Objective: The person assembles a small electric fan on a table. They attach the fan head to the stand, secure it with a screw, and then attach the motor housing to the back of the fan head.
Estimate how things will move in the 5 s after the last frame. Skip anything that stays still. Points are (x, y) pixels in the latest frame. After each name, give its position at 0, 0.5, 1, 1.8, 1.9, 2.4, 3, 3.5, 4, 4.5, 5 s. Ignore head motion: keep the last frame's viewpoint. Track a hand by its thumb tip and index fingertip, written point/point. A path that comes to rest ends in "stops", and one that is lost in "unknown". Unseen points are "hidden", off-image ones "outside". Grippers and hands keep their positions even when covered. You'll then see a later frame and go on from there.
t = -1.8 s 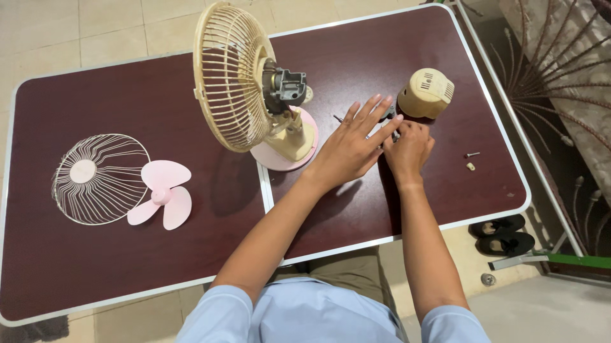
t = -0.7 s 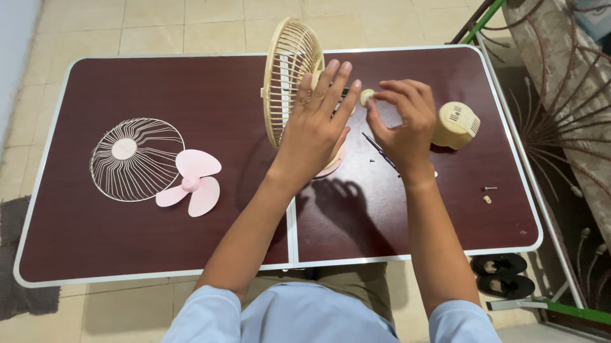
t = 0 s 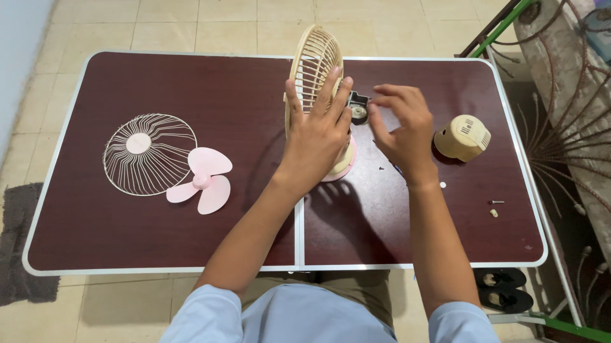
white plastic shaft: (418, 176) (418, 176) (418, 176) (418, 176) (418, 176) (418, 176) (413, 180) (436, 160) (433, 123) (402, 107) (369, 96)
left hand: (345, 129)/(346, 109) (390, 144)/(404, 114) (410, 162)/(425, 136) (387, 171)/(408, 137) (383, 172)/(404, 141) (392, 174)/(402, 157) (396, 173)/(410, 159) (413, 167)/(428, 147) (393, 147)/(404, 117) (350, 139)/(350, 99) (339, 133)/(337, 95)
right hand: (372, 106)/(375, 103) (412, 119)/(415, 111) (440, 141)/(444, 138) (440, 150)/(443, 147) (444, 156)/(446, 154) (457, 178)/(462, 172) (408, 182)/(422, 168) (449, 157)/(444, 151) (456, 117)/(454, 111) (423, 98)/(422, 89) (379, 89)/(380, 82)

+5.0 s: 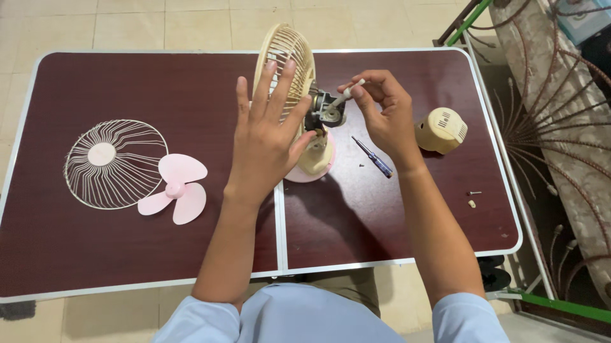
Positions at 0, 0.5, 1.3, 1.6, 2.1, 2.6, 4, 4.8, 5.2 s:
white plastic shaft: (346, 94) (344, 97) (328, 109) (327, 108) (331, 107) hidden (334, 107) stops
gray metal gearbox cover: hidden hidden hidden hidden hidden hidden (408, 139) (406, 97) (364, 92)
left hand: (315, 137)/(310, 99) (314, 139)/(309, 101) (316, 138)/(309, 98) (315, 140)/(310, 97) (313, 139)/(310, 96) (354, 151)/(361, 107) (394, 183)/(411, 159) (402, 153)/(425, 118) (339, 137)/(337, 88)
right hand: (353, 90)/(355, 82) (350, 92)/(350, 86) (326, 111)/(331, 97) (332, 115)/(329, 98) (329, 131)/(330, 98) (367, 132)/(361, 114) (416, 144)/(414, 132) (415, 110)/(422, 100) (378, 105)/(385, 93)

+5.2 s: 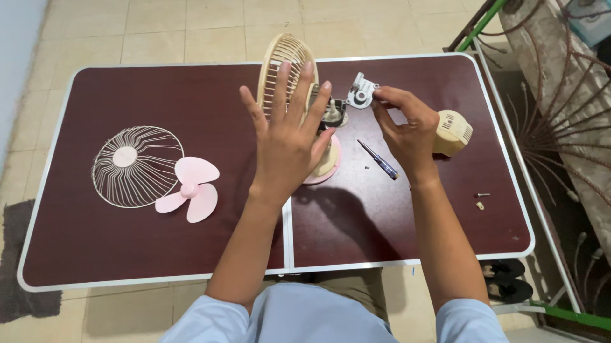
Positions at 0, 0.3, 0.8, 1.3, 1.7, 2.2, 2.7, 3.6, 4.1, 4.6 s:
gray metal gearbox cover: (361, 92) (341, 93) (333, 102) (334, 109) (335, 108) (336, 114) (337, 107) stops
left hand: (336, 134)/(331, 87) (328, 136)/(328, 98) (328, 136)/(324, 112) (327, 134)/(326, 115) (329, 136)/(326, 115) (330, 144)/(328, 124) (356, 154)/(360, 125) (378, 173)/(390, 151) (372, 183)/(381, 145) (377, 178)/(389, 140)
right hand: (373, 103)/(378, 92) (351, 102)/(355, 90) (345, 108)/(346, 97) (349, 113)/(345, 102) (351, 111)/(348, 102) (349, 121)/(348, 110) (368, 132)/(368, 120) (435, 161)/(437, 154) (413, 160)/(413, 148) (414, 147)/(413, 145)

